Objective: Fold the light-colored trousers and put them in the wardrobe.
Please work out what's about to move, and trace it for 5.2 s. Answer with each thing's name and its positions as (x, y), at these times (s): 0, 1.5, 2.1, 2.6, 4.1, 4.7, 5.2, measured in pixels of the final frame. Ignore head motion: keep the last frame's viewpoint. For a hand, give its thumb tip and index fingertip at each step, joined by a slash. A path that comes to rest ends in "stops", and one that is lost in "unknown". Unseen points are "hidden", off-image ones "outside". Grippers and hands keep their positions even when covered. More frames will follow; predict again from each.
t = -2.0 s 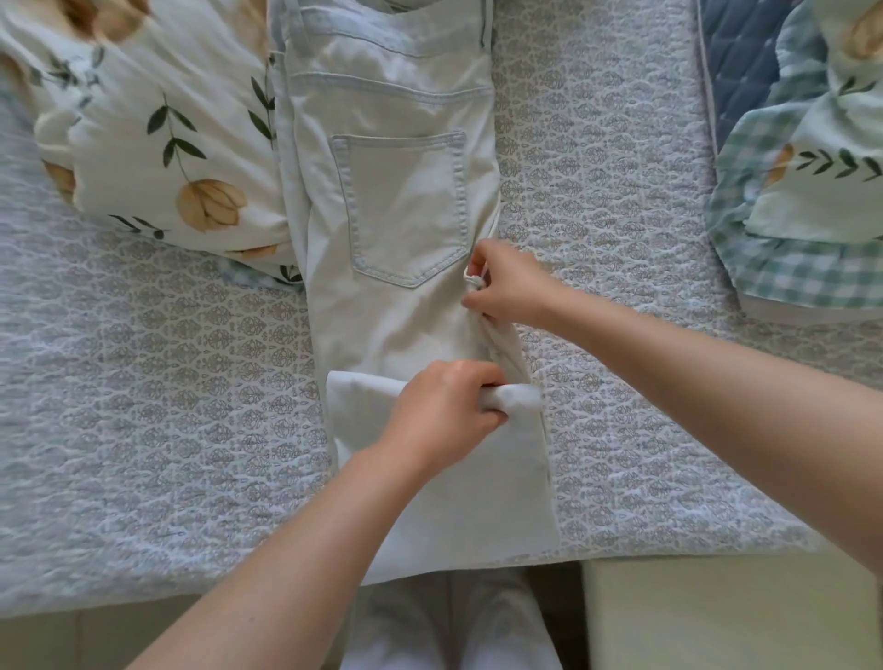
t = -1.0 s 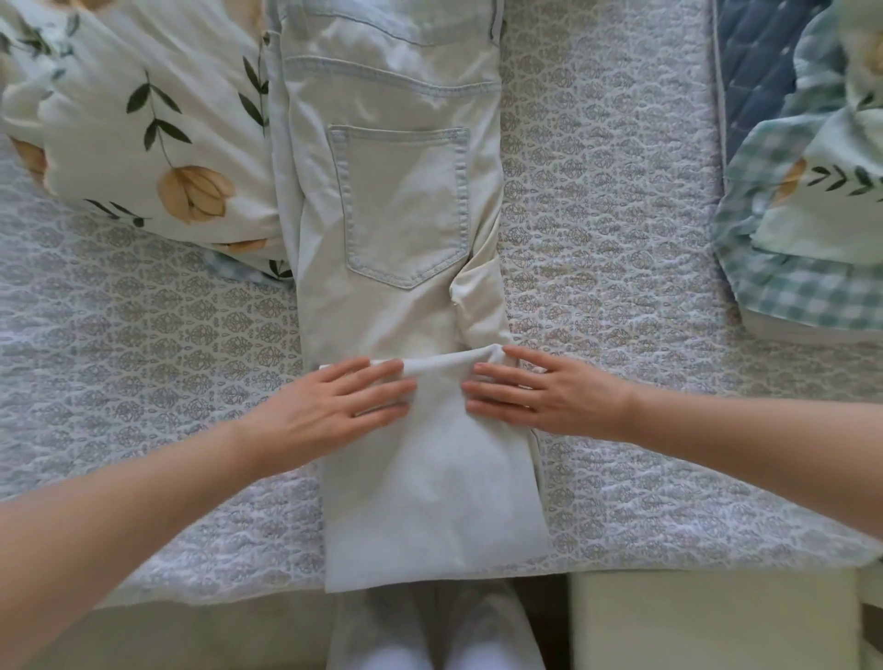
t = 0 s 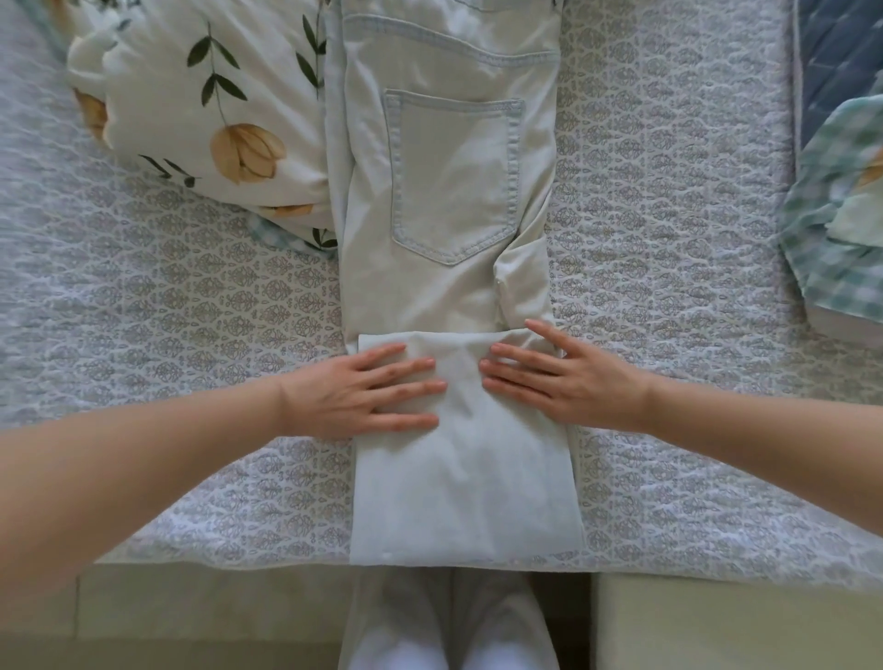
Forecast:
light-colored trousers: (453, 283) (488, 329) (490, 332) (487, 332) (503, 260) (508, 314) (508, 314)
left hand: (375, 400)/(438, 399) (369, 445)/(390, 451) (294, 356)/(394, 311) (365, 318)/(438, 297) (400, 308)/(409, 311) (402, 351)/(397, 367) (434, 348)/(416, 362)
right hand: (535, 373)/(490, 361) (603, 445)/(585, 412) (707, 330)/(605, 281) (596, 343)/(533, 285) (614, 298)/(598, 316) (606, 329)/(605, 322) (636, 305)/(615, 329)

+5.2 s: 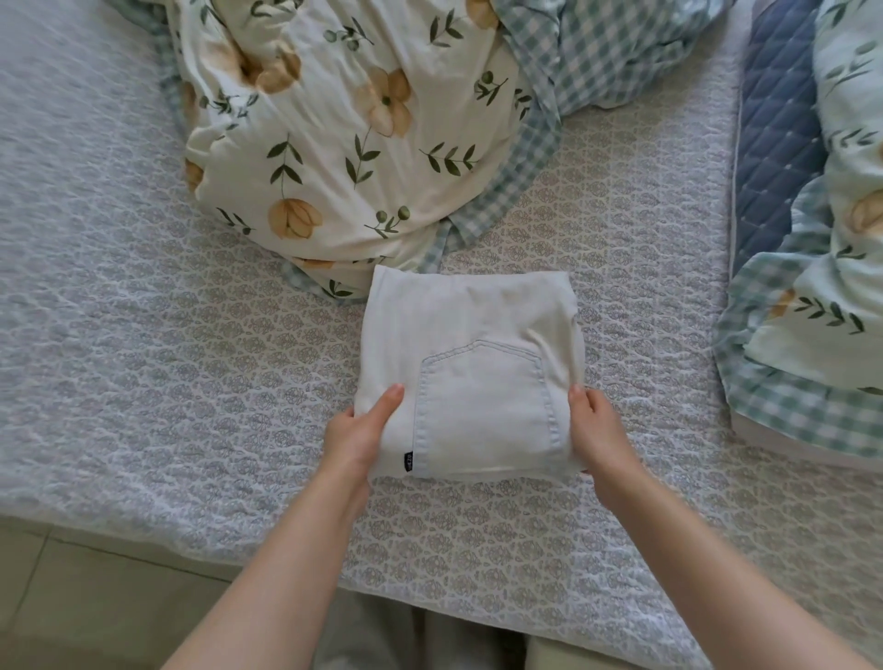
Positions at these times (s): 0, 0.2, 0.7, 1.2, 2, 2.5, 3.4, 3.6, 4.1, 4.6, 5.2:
light-colored trousers: (472, 373) (465, 394) (209, 518) outside hidden hidden hidden hidden hidden hidden hidden
left hand: (403, 389)/(390, 401) (385, 408)/(377, 408) outside/(72, 612) unknown
right hand: (577, 383)/(561, 401) (587, 397)/(564, 410) (367, 461)/(409, 447) outside unknown

